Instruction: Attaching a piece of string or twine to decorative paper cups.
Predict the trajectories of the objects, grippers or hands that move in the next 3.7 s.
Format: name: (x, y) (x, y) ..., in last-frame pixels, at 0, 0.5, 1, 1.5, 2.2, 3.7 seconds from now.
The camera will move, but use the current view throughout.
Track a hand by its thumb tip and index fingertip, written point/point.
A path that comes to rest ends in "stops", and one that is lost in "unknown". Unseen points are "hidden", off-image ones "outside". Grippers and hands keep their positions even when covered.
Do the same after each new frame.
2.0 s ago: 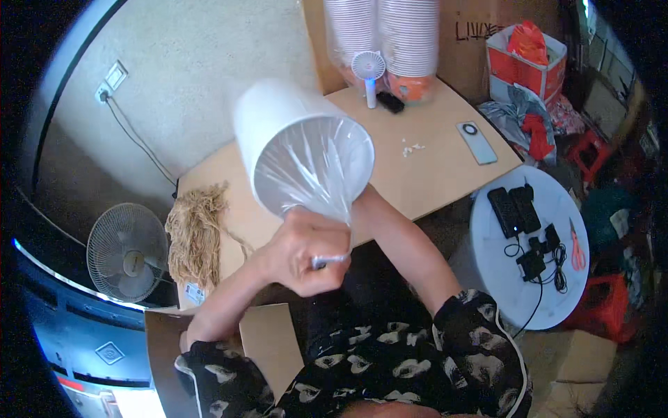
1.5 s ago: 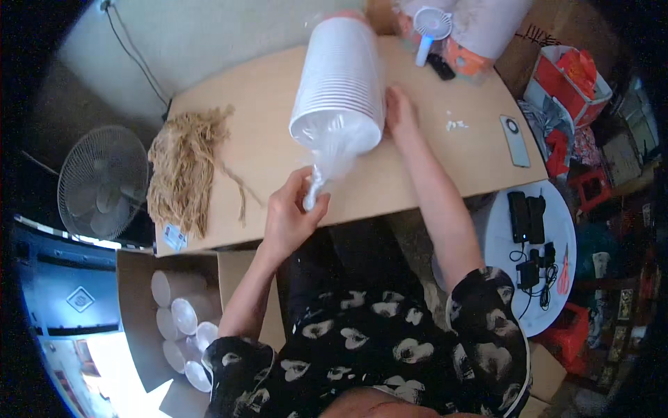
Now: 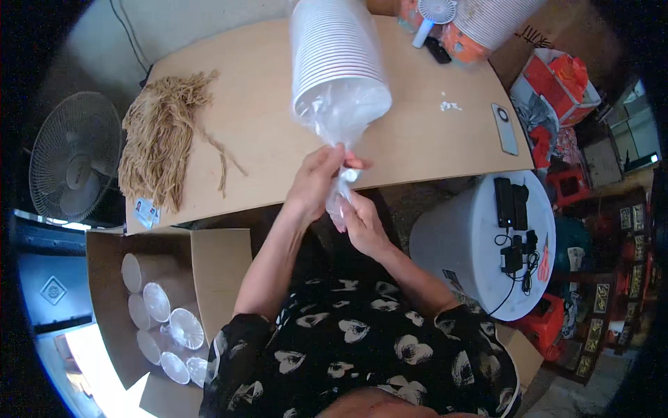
stack of orange paper cups: (337, 61) (337, 66) (336, 70) (331, 68) (330, 66) outside
clear plastic sleeve bag: (339, 94) (339, 104) (338, 110) (331, 105) (334, 101) outside
left hand: (338, 145)/(353, 154) (345, 146)/(358, 157) (348, 196)/(369, 196) (328, 158)/(337, 173) (309, 253)/(318, 254) outside
right hand: (337, 202)/(328, 204) (337, 244)/(333, 267) (346, 240)/(341, 260) (330, 282)/(329, 275) (344, 169)/(338, 174) outside

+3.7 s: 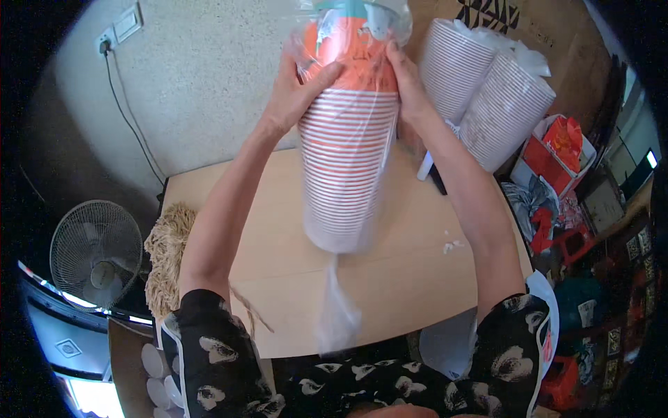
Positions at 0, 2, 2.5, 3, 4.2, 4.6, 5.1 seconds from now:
stack of orange paper cups: (347, 131) (321, 165) (339, 143) stops
clear plastic sleeve bag: (344, 152) hidden hidden (348, 107) (338, 368) (353, 353) (173, 222)
left hand: (339, 69)/(313, 40) (349, 173)/(247, 112) (358, 211)/(284, 162) (371, 123)/(228, 47) (284, 381)/(281, 370) (356, 400)/(326, 343) (185, 257)/(160, 251)

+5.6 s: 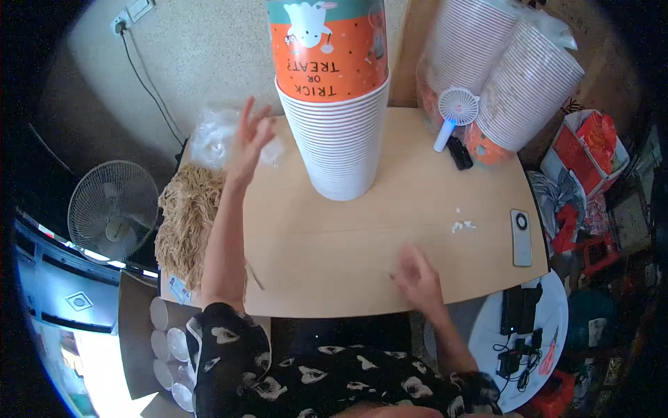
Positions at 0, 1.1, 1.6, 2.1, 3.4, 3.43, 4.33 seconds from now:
stack of orange paper cups: (333, 104) (369, 170) (389, 155) (389, 164) (382, 166) stops
single orange Halloween paper cup: hidden hidden hidden (399, 219) (317, 281) (316, 279) (318, 264)
left hand: (268, 123)/(251, 100) (355, 170)/(354, 183) (355, 211)/(337, 198) (365, 225)/(358, 226) (263, 264)/(290, 272) (262, 260)/(290, 269) (258, 246)/(280, 238)
right hand: (393, 277)/(406, 250) (388, 216)/(415, 180) (425, 197)/(435, 170) (434, 214)/(442, 218) (327, 317)/(363, 254) (326, 315)/(362, 250) (334, 264)/(357, 225)

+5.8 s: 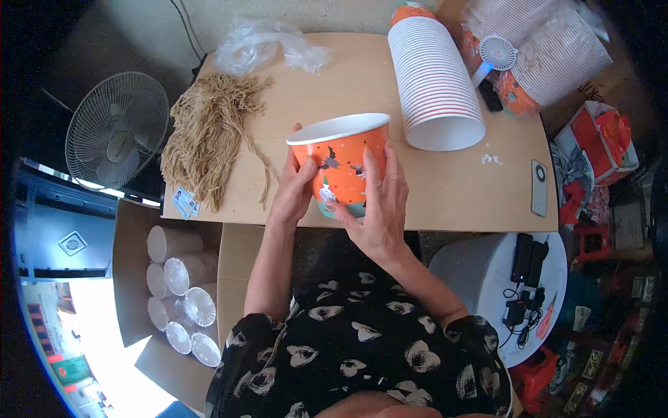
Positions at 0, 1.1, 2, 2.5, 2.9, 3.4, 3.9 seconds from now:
single orange Halloween paper cup: (341, 164) (357, 166) (361, 151) (358, 152) (358, 151) (365, 190) (352, 188)
left hand: (312, 157)/(298, 130) (351, 172)/(307, 128) (157, 226)/(130, 223) (148, 278)/(141, 272) (298, 192)/(297, 160) (349, 180)/(351, 152) (136, 167)/(127, 141)
right hand: (334, 202)/(370, 150) (369, 199)/(380, 162) (368, 194)/(370, 191) (376, 197)/(375, 188) (386, 191)/(384, 185) (372, 174)/(384, 126) (365, 173)/(377, 127)

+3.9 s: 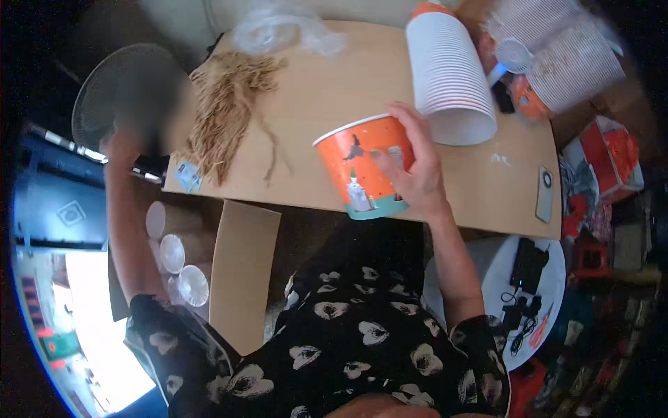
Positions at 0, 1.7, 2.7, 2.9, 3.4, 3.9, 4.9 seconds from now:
single orange Halloween paper cup: (365, 166) (361, 155) (354, 153) stops
left hand: (150, 129)/(144, 102) (349, 158)/(347, 146) (293, 156)/(283, 155) (331, 127)/(328, 103) (348, 117)/(355, 109) stops
right hand: (380, 153)/(397, 110) (348, 191)/(411, 122) (354, 192)/(385, 118) (352, 194)/(383, 119) (349, 200)/(380, 127) (352, 206)/(381, 134) (353, 206)/(387, 138)

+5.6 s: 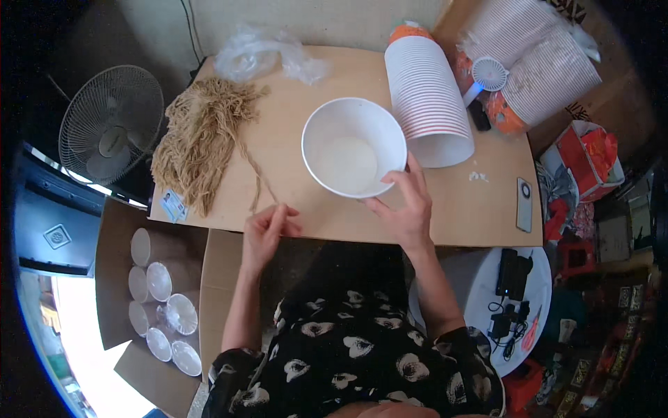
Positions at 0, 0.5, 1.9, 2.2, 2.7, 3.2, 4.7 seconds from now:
single orange Halloween paper cup: (354, 147) (356, 118) (354, 118) (354, 118) (354, 118) (354, 118) (345, 135)
piece of tan twine: (257, 183) (257, 183) (271, 202) (267, 207) (275, 219) (271, 217) (280, 221)
left hand: (285, 208)/(294, 211) (309, 225)/(311, 222) (267, 212)/(266, 207) (269, 212)/(270, 206) (264, 194)/(256, 185) (269, 197)/(259, 186) (329, 169)/(332, 159)
right hand: (370, 196)/(390, 179) (383, 155)/(403, 126) (344, 214)/(346, 208) (290, 209)/(291, 201) (282, 200)/(287, 198) (266, 173)/(273, 176) (458, 277)/(449, 280)

